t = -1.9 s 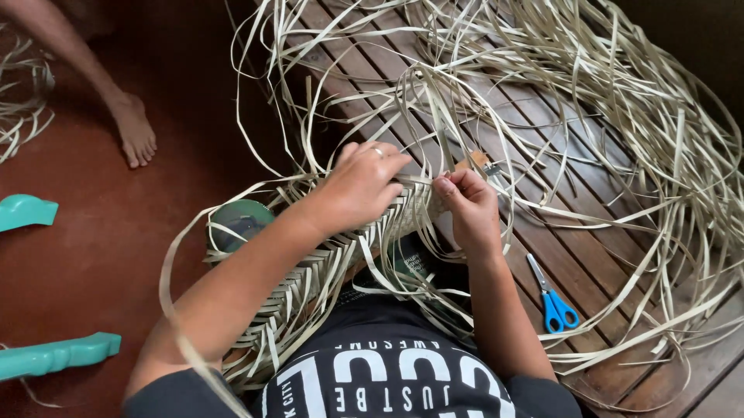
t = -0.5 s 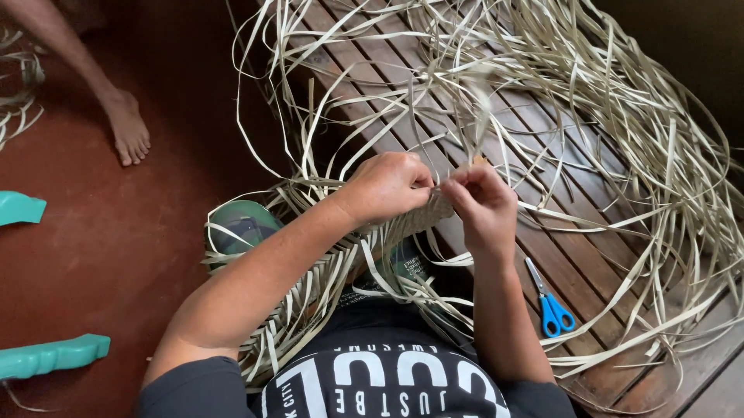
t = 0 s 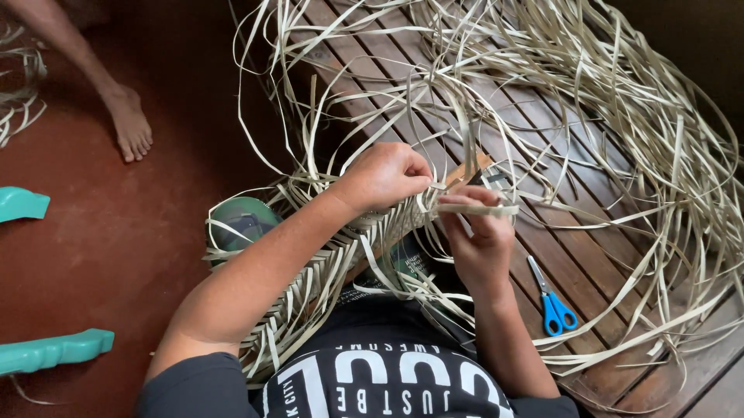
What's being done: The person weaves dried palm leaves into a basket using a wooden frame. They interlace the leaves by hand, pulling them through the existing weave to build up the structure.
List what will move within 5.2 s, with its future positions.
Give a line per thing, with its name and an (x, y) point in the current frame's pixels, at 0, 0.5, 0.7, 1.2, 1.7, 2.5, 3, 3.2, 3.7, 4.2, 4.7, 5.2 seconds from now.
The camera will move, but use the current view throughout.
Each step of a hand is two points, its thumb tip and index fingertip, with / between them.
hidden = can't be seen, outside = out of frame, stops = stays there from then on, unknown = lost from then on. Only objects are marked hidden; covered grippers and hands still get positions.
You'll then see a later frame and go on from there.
long dried palm leaf strip: (482, 210) (491, 247) (495, 256) (482, 209) (540, 269) (499, 276) (526, 271) (499, 271) (497, 269) (497, 270) (491, 271) (503, 273)
left hand: (428, 184)/(428, 192) (437, 194)/(436, 194) (438, 190)/(431, 195) (429, 184)/(422, 184) (430, 183)/(433, 181) (431, 189)/(435, 193) (431, 183)/(432, 189) (436, 188)/(436, 193) (435, 185)/(426, 190) (425, 173)/(420, 186) (440, 187)/(433, 196) (442, 192)/(436, 193)
right hand: (436, 209)/(439, 197) (430, 200)/(423, 222) (427, 210)/(431, 205) (464, 218)/(460, 165) (469, 193)/(461, 195) (429, 210)/(436, 204) (442, 196)/(449, 211) (434, 194)/(436, 224) (441, 184)/(439, 191) (461, 199)/(467, 198) (434, 195)/(439, 202) (433, 194)/(439, 202)

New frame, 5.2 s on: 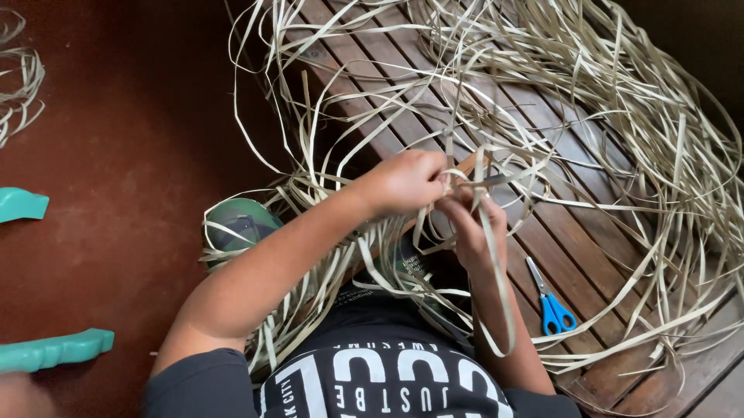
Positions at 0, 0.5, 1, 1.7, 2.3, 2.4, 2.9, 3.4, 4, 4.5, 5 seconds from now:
long dried palm leaf strip: (500, 276) (508, 267) (514, 262) (484, 246) (557, 257) (548, 275) (585, 143) hidden hidden hidden hidden
left hand: (439, 195)/(433, 195) (439, 185)/(432, 189) (441, 195)/(441, 194) (440, 189)/(437, 192) (433, 175)/(431, 183) (430, 176)/(423, 189) (432, 178)/(433, 182) (446, 180)/(434, 179) (453, 180)/(417, 165) (393, 172)/(403, 173) (242, 112)/(246, 107)
right hand: (430, 196)/(436, 204) (457, 188)/(457, 184) (450, 190)/(457, 195) (438, 180)/(447, 179) (602, 209)/(639, 163) (515, 337)/(637, 241) (598, 177)/(591, 146) (411, 213)/(436, 186) (464, 180)/(464, 172) (428, 180)/(428, 186) (431, 188)/(433, 196)

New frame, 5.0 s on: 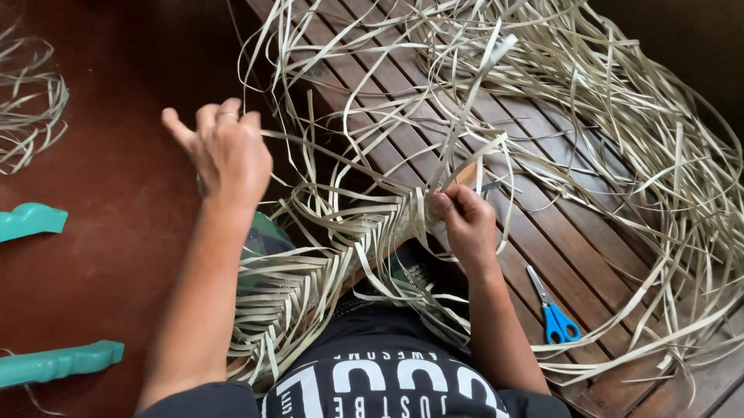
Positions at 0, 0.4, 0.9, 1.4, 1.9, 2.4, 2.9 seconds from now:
left hand: (250, 127)/(254, 123) (436, 169)/(453, 172) (465, 48)/(465, 58) (446, 227)/(401, 242) (430, 183)/(422, 200) (433, 184)/(426, 184) (437, 182)/(430, 175)
right hand: (430, 196)/(432, 204) (444, 194)/(448, 203) (429, 194)/(436, 191) (434, 193)/(431, 184) (424, 197)/(430, 188) (427, 199)/(434, 191) (432, 193)/(434, 193)

